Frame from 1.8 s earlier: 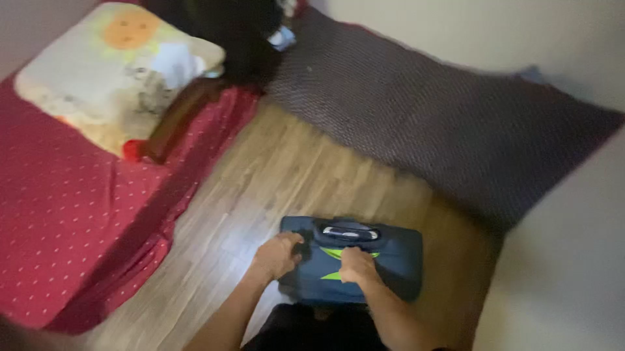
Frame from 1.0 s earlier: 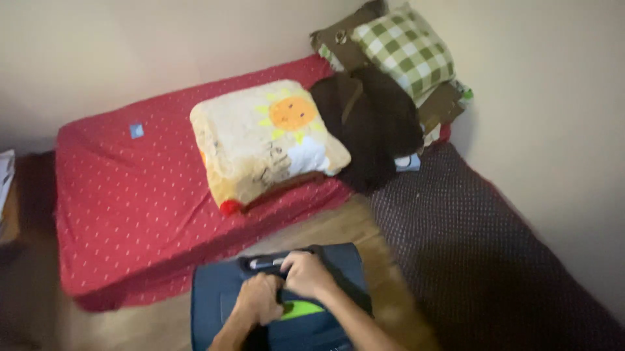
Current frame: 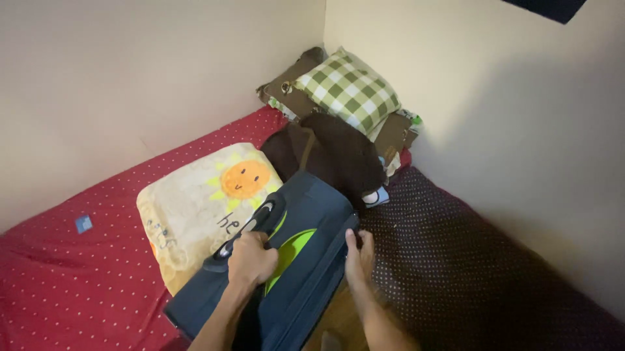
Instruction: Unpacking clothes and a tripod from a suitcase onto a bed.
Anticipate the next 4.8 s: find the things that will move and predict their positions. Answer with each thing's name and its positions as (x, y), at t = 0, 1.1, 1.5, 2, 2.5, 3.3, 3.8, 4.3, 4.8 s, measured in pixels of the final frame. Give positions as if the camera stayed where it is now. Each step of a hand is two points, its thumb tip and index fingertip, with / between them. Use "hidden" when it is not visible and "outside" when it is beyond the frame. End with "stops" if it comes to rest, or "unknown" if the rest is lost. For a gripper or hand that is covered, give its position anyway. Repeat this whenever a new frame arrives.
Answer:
dark blue suitcase with green trim: (273, 278) (260, 226) (196, 207) (193, 193) (199, 212) (200, 203) (204, 207) (201, 199) (200, 191)
left hand: (268, 255)/(267, 246) (228, 232)/(232, 224) (158, 226)/(161, 216) (107, 224)/(115, 221) (106, 242)/(110, 267) (124, 198)/(110, 224) (119, 211)/(116, 243) (111, 208)/(126, 229) (102, 200)/(117, 211)
right hand: (348, 231)/(358, 229) (312, 135)/(327, 138) (216, 107)/(241, 119) (138, 142)/(143, 136) (191, 179)/(184, 163) (232, 153)/(255, 144) (248, 152)/(267, 167) (251, 145)/(269, 165) (245, 135)/(262, 154)

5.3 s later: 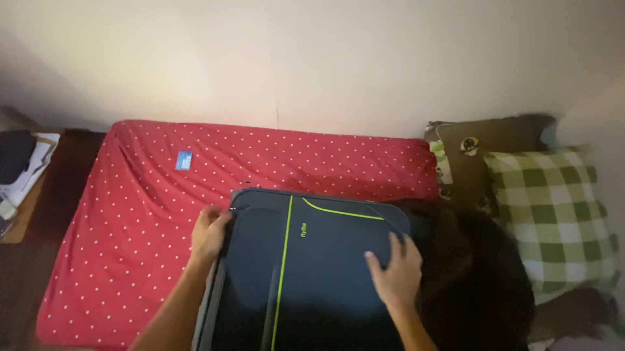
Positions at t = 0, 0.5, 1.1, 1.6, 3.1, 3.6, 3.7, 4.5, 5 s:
left hand: (227, 214)/(220, 213) (251, 180)/(250, 183) (238, 181)/(232, 185) (217, 230)/(212, 235) (195, 314)/(192, 314) (220, 264)/(217, 262) (221, 255)/(215, 250) (208, 237)/(208, 250) (194, 272)/(189, 288)
right hand: (367, 255)/(395, 235) (247, 248)/(268, 207) (252, 241)/(270, 208) (253, 237)/(269, 209) outside/(267, 313) (343, 276)/(369, 256) (361, 269)/(390, 253) (404, 260)/(416, 277) (380, 217)/(392, 225)

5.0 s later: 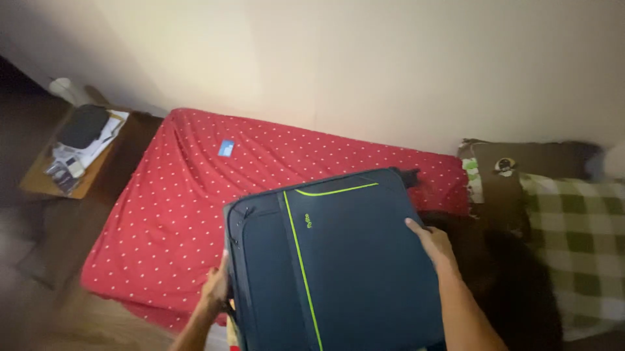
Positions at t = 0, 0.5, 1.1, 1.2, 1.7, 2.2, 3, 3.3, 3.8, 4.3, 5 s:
dark blue suitcase with green trim: (337, 268) (324, 266) (319, 256) (316, 257) (322, 265) (335, 276) (320, 272) (326, 271) (320, 265) (301, 267) (303, 273)
left hand: (222, 252)/(215, 269) (266, 203)/(254, 199) (308, 198)/(281, 190) (307, 195)/(279, 189) (300, 192)/(279, 198) (263, 213)/(245, 215) (251, 220)/(235, 239) (247, 221)/(243, 241) (216, 285)/(224, 291) (206, 301)/(200, 322) (259, 217)/(247, 217)
right hand: (406, 223)/(417, 234) (402, 274)/(430, 279) (398, 315)/(396, 342) (397, 318)/outside (393, 311)/(397, 339) (414, 237)/(427, 238) (375, 236)/(405, 253) (387, 234)/(409, 259) (354, 191)/(385, 194) (302, 204)/(336, 197) (366, 282)/(418, 292)

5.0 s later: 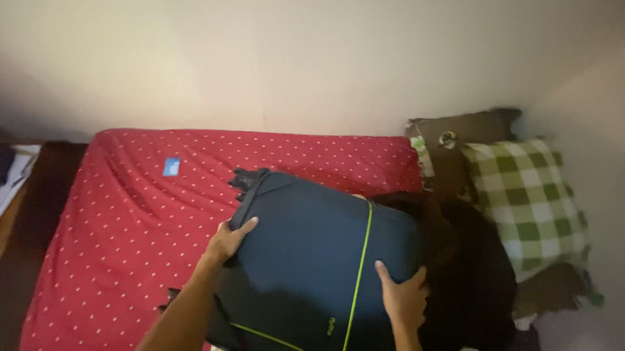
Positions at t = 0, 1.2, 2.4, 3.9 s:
dark blue suitcase with green trim: (312, 268) (311, 277) (334, 248) (356, 242)
left hand: (254, 220)/(237, 223) (220, 260)/(202, 283) outside/(454, 323) (439, 330)/(438, 303)
right hand: (377, 262)/(424, 260) (384, 232)/(398, 244) (417, 341)/(434, 330) (437, 324)/(438, 330)

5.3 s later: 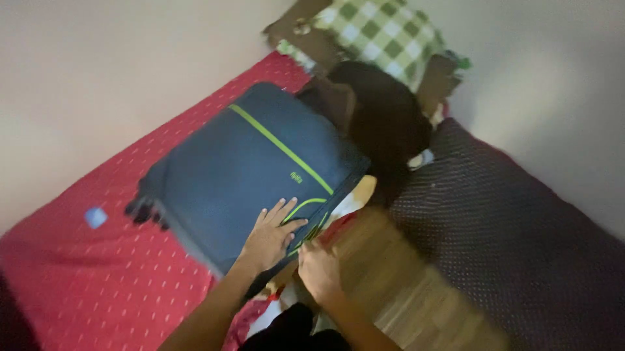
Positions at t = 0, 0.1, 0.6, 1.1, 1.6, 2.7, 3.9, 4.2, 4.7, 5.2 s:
dark blue suitcase with green trim: (252, 180) (252, 187) (264, 181) (271, 176) (268, 173) (259, 181) (227, 180) (237, 182) (260, 201) (259, 175)
left hand: (291, 239)/(305, 221) (276, 255)/(290, 237) (225, 291)/(230, 269) (253, 276)/(245, 291) (221, 273)/(221, 266) (202, 204)/(195, 182) (332, 178)/(346, 143) (328, 160)/(343, 131) (214, 187)/(215, 137) (145, 101)/(149, 91)
right hand: (300, 252)/(304, 251) (292, 259)/(298, 258) (246, 296)/(258, 297) (235, 300)/(239, 303) (264, 264)/(263, 281) (227, 222)/(231, 200) (347, 161)/(340, 164) (339, 131)/(328, 132) (311, 80)/(283, 79) (222, 71)/(237, 26)

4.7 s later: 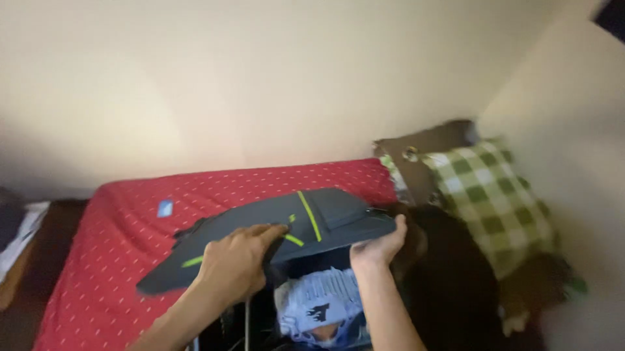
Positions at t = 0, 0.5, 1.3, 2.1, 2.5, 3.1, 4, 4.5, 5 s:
dark blue suitcase with green trim: (288, 288) (301, 266) (299, 250) (300, 260) (296, 265) stops
black folded tripod with phone clamp: (248, 327) (248, 327) (248, 327) (248, 327) (248, 327) (272, 271) (196, 256) (250, 240) (395, 246)
left hand: (258, 268)/(288, 226) (258, 165)/(266, 160) (222, 192)/(209, 180) (218, 202)/(211, 197) (259, 249)/(234, 227) (276, 283)/(257, 268) (185, 255)/(189, 252) (251, 228)/(242, 227) (410, 254)/(407, 250)
right hand: (400, 216)/(376, 199) (329, 172)/(363, 147) (345, 176)/(357, 159) (344, 182)/(351, 179) (328, 213)/(339, 201) (301, 269)/(319, 235) (214, 324)/(216, 314) (252, 298)/(259, 288) (405, 308)/(406, 313)

